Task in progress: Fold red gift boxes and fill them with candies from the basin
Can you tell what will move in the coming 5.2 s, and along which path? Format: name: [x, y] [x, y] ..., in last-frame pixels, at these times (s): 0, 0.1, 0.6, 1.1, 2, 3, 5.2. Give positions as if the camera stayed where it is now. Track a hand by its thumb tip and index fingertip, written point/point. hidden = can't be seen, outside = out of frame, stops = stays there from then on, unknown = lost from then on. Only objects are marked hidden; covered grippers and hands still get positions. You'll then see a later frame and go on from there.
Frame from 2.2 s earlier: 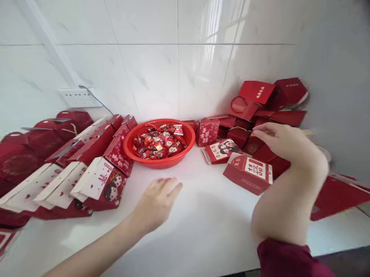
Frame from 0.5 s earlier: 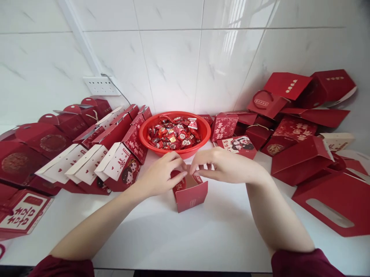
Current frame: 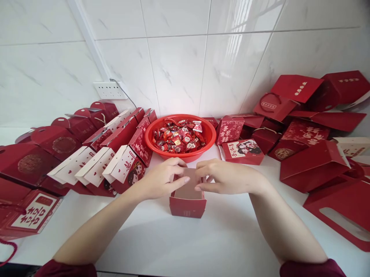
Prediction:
small red gift box with white lettering: [187, 197] [188, 196] [190, 194] [193, 190] [197, 190] [198, 191] [194, 178]
left hand: [188, 178]/[184, 184] [183, 175]/[177, 182] [167, 207]/[183, 193] [179, 204]/[182, 193] [176, 200]/[185, 200] [199, 215]/[190, 199] [196, 189]/[190, 164]
right hand: [199, 187]/[201, 192] [203, 185]/[206, 188] [217, 179]/[215, 181] [209, 182]/[217, 187] [215, 209]/[185, 172] [203, 185]/[198, 164] [208, 158]/[204, 166]

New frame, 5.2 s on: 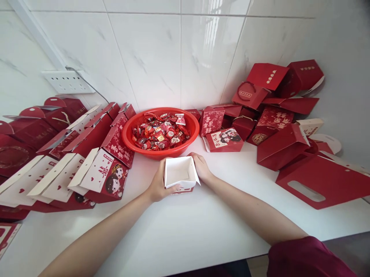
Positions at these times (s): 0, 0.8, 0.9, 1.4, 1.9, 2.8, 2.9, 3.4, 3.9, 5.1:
red and gold candy packet: hidden hidden hidden [172, 124] [180, 139] [180, 160] [181, 166] [179, 172] [182, 174] [182, 174]

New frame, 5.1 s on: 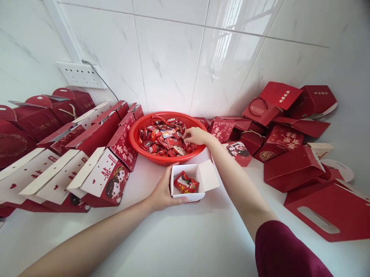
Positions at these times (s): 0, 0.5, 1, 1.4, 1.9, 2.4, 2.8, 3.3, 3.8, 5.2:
small red gift box with white lettering: [188, 183] [188, 183] [188, 185] [188, 183] [188, 183] [188, 183] [189, 185] [192, 189] [194, 193] [186, 204]
small red and white candy: [187, 141] [192, 143] [183, 171] hidden hidden hidden hidden hidden hidden hidden
small red wrapped candy: hidden hidden hidden hidden [187, 148] [190, 154] [197, 166] hidden hidden hidden
left hand: [188, 202]/[181, 166] [188, 201]/[182, 165] [188, 201]/[183, 169] [188, 201]/[180, 162] [188, 201]/[181, 163] [189, 202]/[184, 166] [189, 203]/[184, 167] [165, 182]/[168, 170] [185, 222]/[186, 188] [175, 202]/[178, 181]
right hand: [185, 143]/[183, 142] [193, 144]/[188, 140] [185, 166]/[181, 171] [186, 139]/[185, 143] [190, 152]/[186, 150] [184, 159]/[184, 156] [199, 167]/[191, 169] [228, 169]/[216, 161] [225, 216]/[197, 183] [202, 203]/[184, 188]

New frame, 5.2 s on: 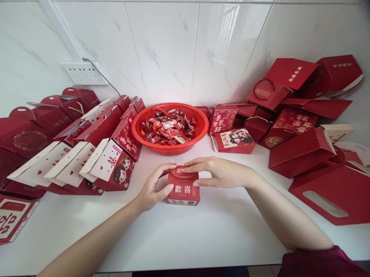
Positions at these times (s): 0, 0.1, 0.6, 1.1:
small red gift box with white lettering: [183, 187] [183, 187] [183, 187] [171, 192]
left hand: [173, 185]/[176, 167] [173, 185]/[178, 171] [173, 185]/[179, 173] [183, 216]/[175, 174]
right hand: [196, 185]/[180, 173] [197, 183]/[181, 175] [199, 181]/[182, 174] [192, 217]/[173, 183]

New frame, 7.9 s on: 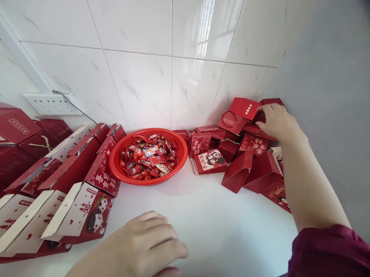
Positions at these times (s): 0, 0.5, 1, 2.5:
red gift box with gold characters: [245, 109] [241, 108] [238, 107] [161, 183]
left hand: [183, 268]/[187, 262] [171, 240]/[179, 231] [170, 233]/[177, 224] [155, 215]/[149, 152]

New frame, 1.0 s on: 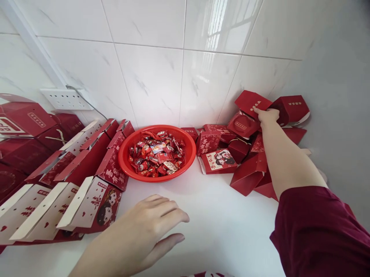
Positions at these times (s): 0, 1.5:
red gift box with gold characters: [253, 104] [172, 182]
left hand: [180, 234]/[188, 225] [165, 214]/[160, 150]
right hand: [253, 106]/[259, 110] [206, 187]/[200, 181]

